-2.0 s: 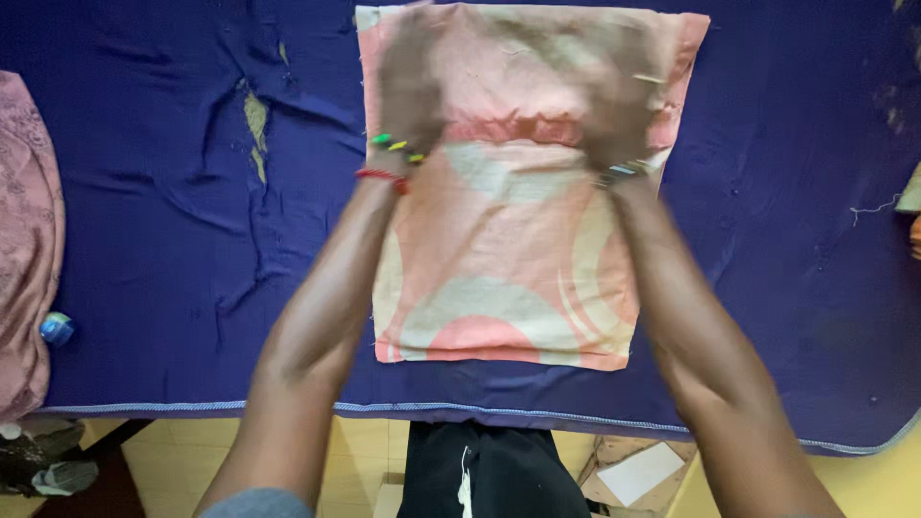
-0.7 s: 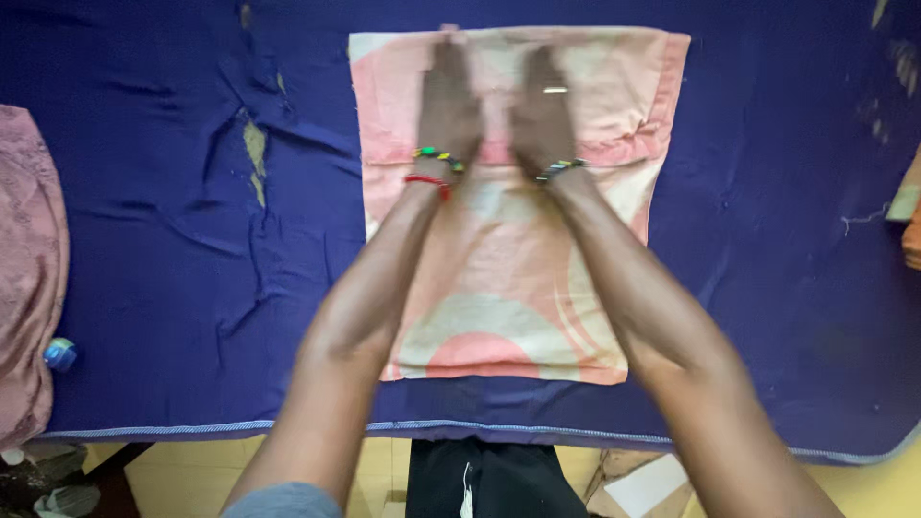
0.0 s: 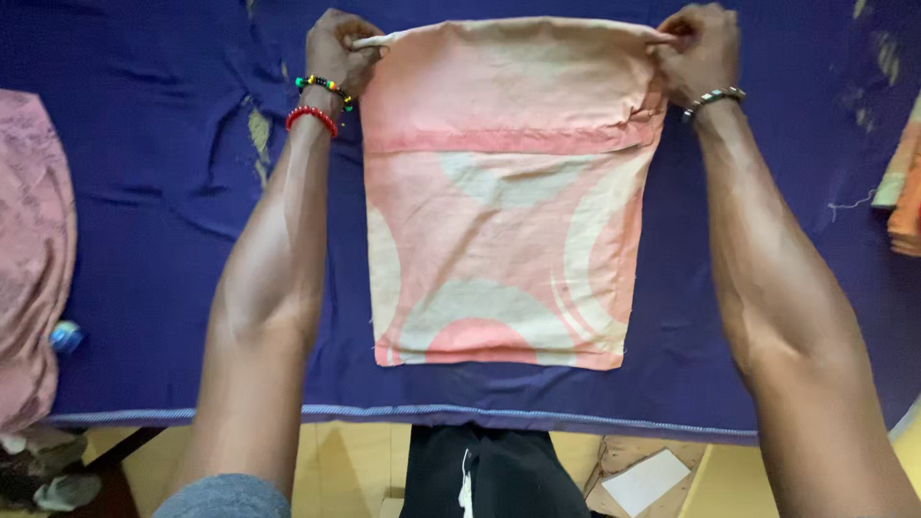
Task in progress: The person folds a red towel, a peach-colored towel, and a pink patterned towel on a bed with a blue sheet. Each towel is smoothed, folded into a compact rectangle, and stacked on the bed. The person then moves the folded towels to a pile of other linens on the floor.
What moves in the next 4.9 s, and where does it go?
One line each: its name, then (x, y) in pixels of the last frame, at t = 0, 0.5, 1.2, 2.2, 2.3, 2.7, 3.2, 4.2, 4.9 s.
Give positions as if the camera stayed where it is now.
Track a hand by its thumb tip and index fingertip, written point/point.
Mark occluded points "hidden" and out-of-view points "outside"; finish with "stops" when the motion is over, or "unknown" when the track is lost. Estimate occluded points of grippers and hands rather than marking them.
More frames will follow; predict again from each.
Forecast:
peach and cream patterned cloth: (507, 190) (503, 259) (503, 267) (501, 252) (504, 255) (502, 263) (502, 318) (498, 317) (494, 310)
left hand: (380, 46)/(375, 35) (359, 222)/(363, 221) (407, 248)/(395, 218) (478, 211)/(462, 172) (441, 196)/(415, 154) (386, 175)/(388, 167) (386, 358)/(389, 362) (462, 303)/(447, 267) (486, 313)/(468, 279)
right hand: (657, 40)/(666, 30) (651, 228)/(650, 230) (574, 263)/(587, 245) (515, 214)/(531, 174) (562, 198)/(586, 161) (624, 185)/(630, 166) (624, 359)/(615, 357) (474, 307)/(489, 272) (505, 317)/(522, 282)

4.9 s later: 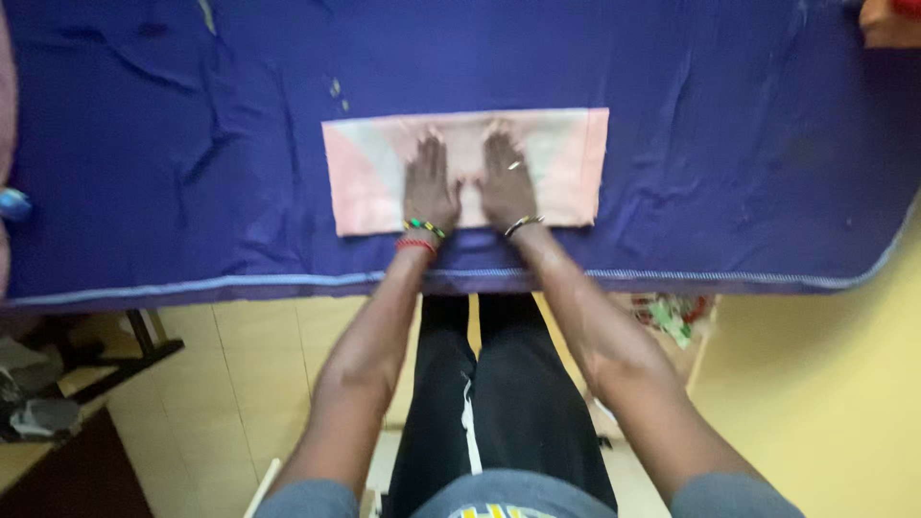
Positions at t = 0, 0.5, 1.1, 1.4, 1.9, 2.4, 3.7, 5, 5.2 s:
peach and cream patterned cloth: (465, 171) (469, 172) (524, 122) outside outside (507, 45) outside (514, 17) (498, 36)
left hand: (458, 180)/(437, 143) (519, 147)/(521, 90) (543, 77)/(569, 12) outside outside (460, 193)/(475, 179) outside (497, 83)/(490, 41) (458, 68)/(436, 23)
right hand: (476, 176)/(491, 132) (565, 205)/(603, 196) (607, 91)/(594, 56) outside outside (554, 189)/(540, 178) outside (501, 92)/(519, 41) (525, 74)/(546, 29)

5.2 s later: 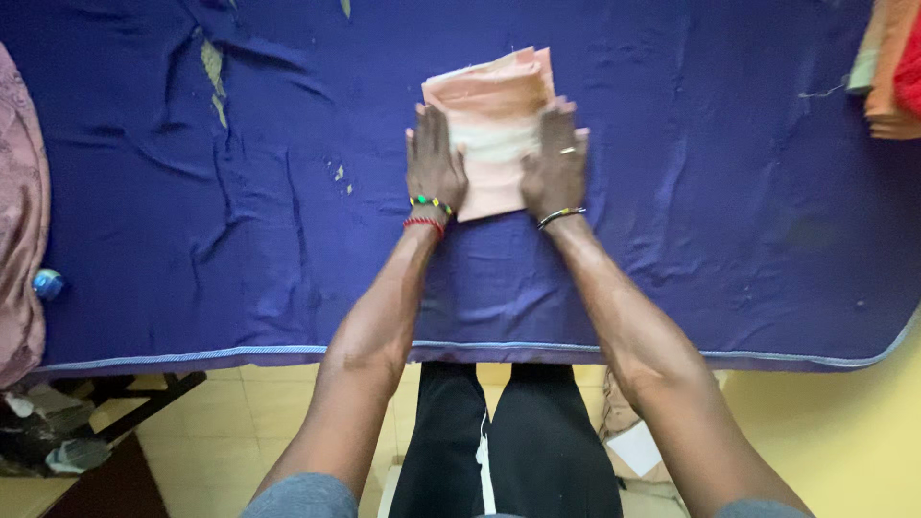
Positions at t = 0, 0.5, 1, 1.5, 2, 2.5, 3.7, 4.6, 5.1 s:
peach and cream patterned cloth: (492, 134) (495, 131) (503, 136) (801, 219) (891, 232) (869, 230) stops
pink floral patterned cloth: (22, 216) (22, 216) (22, 216) (22, 216) (22, 216) (22, 216) (40, 181) outside (399, 346)
left hand: (458, 147)/(437, 107) (446, 116)/(413, 82) (470, 132)/(464, 127) (757, 204)/(762, 164) (683, 220)/(675, 197) (495, 250)/(481, 229) (86, 439)/(78, 431) outside outside
right hand: (524, 152)/(545, 111) (556, 100)/(569, 71) (541, 166)/(556, 160) (834, 278)/(852, 263) (819, 268)/(887, 245) (701, 267)/(716, 234) (74, 327)/(55, 327) unknown

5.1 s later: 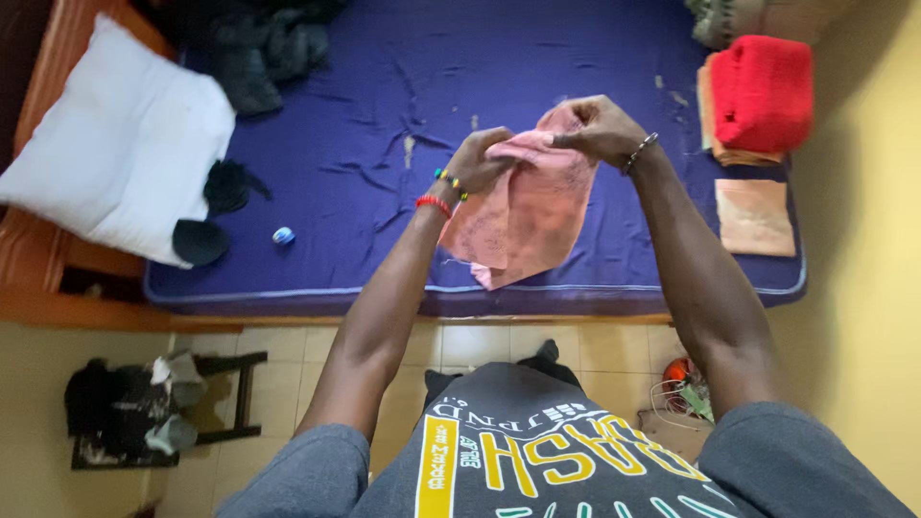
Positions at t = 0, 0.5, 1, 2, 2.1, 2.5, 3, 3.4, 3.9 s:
pink floral patterned cloth: (525, 201) (588, 165) (546, 138) (534, 135) (529, 154) (526, 223) (527, 236) stops
left hand: (515, 162)/(516, 148) (506, 177)/(503, 175) (475, 33)/(475, 31) (459, 182)/(465, 168) (465, 208)/(470, 198) (459, 263)/(462, 262) (518, 227)/(504, 208) (501, 213)/(484, 193) (479, 180)/(466, 160)
right hand: (545, 136)/(541, 123) (724, 83)/(715, 77) (692, 10)/(694, 8) (622, 184)/(622, 171) (614, 212)/(612, 205) (621, 258)/(610, 248) (535, 224)/(547, 204) (568, 203)/(589, 186) (593, 170)/(617, 153)

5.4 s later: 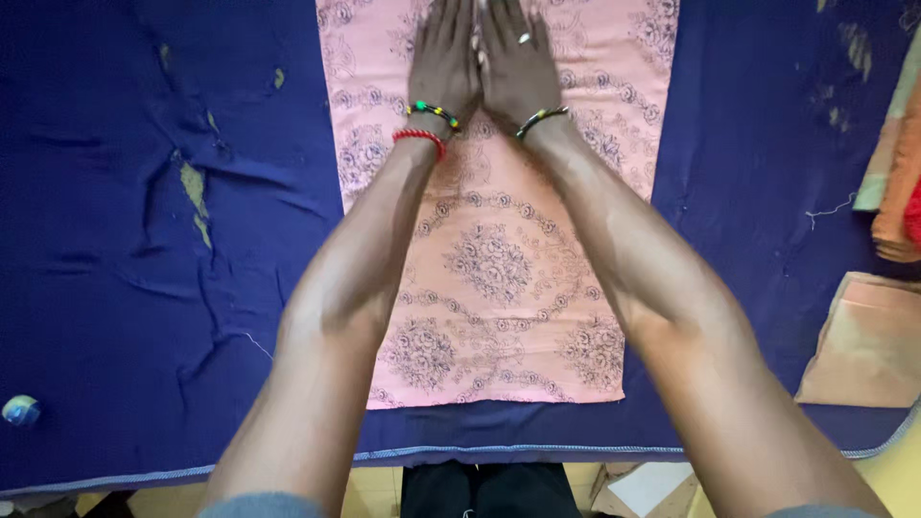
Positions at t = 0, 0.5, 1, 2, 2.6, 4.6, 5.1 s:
pink floral patterned cloth: (494, 187) (494, 187) (494, 187) (480, 189) (510, 200) (552, 190) (534, 186)
left hand: (467, 46)/outside (455, 131)/(432, 85) (420, 251)/(393, 215) (377, 364)/(365, 364) (584, 383)/(592, 361) (574, 263)/(543, 217) (625, 279)/(603, 252)
right hand: (509, 48)/(526, 22) (531, 124)/(562, 70) (584, 254)/(627, 222) (595, 355)/(606, 352) (593, 351)/(587, 350) unknown

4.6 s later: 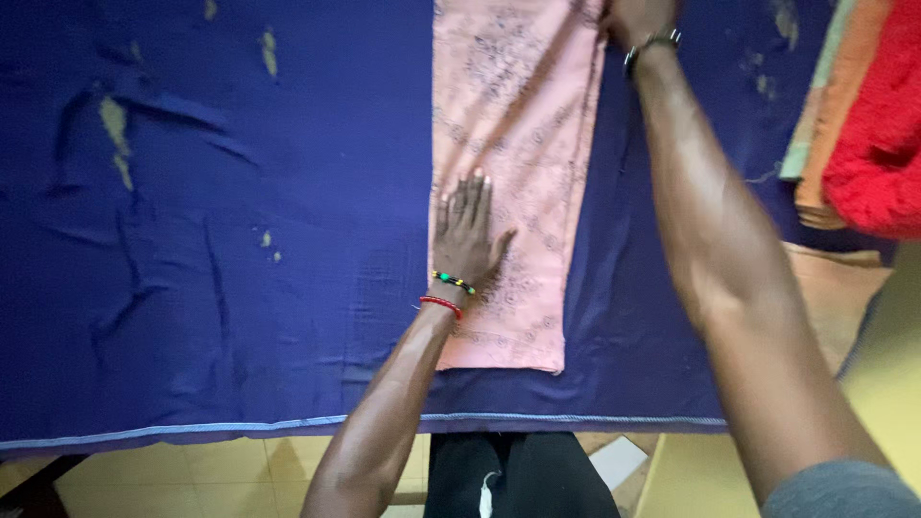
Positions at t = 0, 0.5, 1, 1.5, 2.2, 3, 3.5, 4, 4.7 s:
pink floral patterned cloth: (511, 173) (497, 170) (493, 178) (480, 191) (496, 171) (496, 171) (495, 161) (488, 151) (502, 204)
left hand: (514, 228)/(484, 179) (564, 247)/(543, 218) (546, 286)/(545, 263) (443, 319)/(422, 307) (476, 285)/(464, 247) (520, 166)/(521, 118) unknown

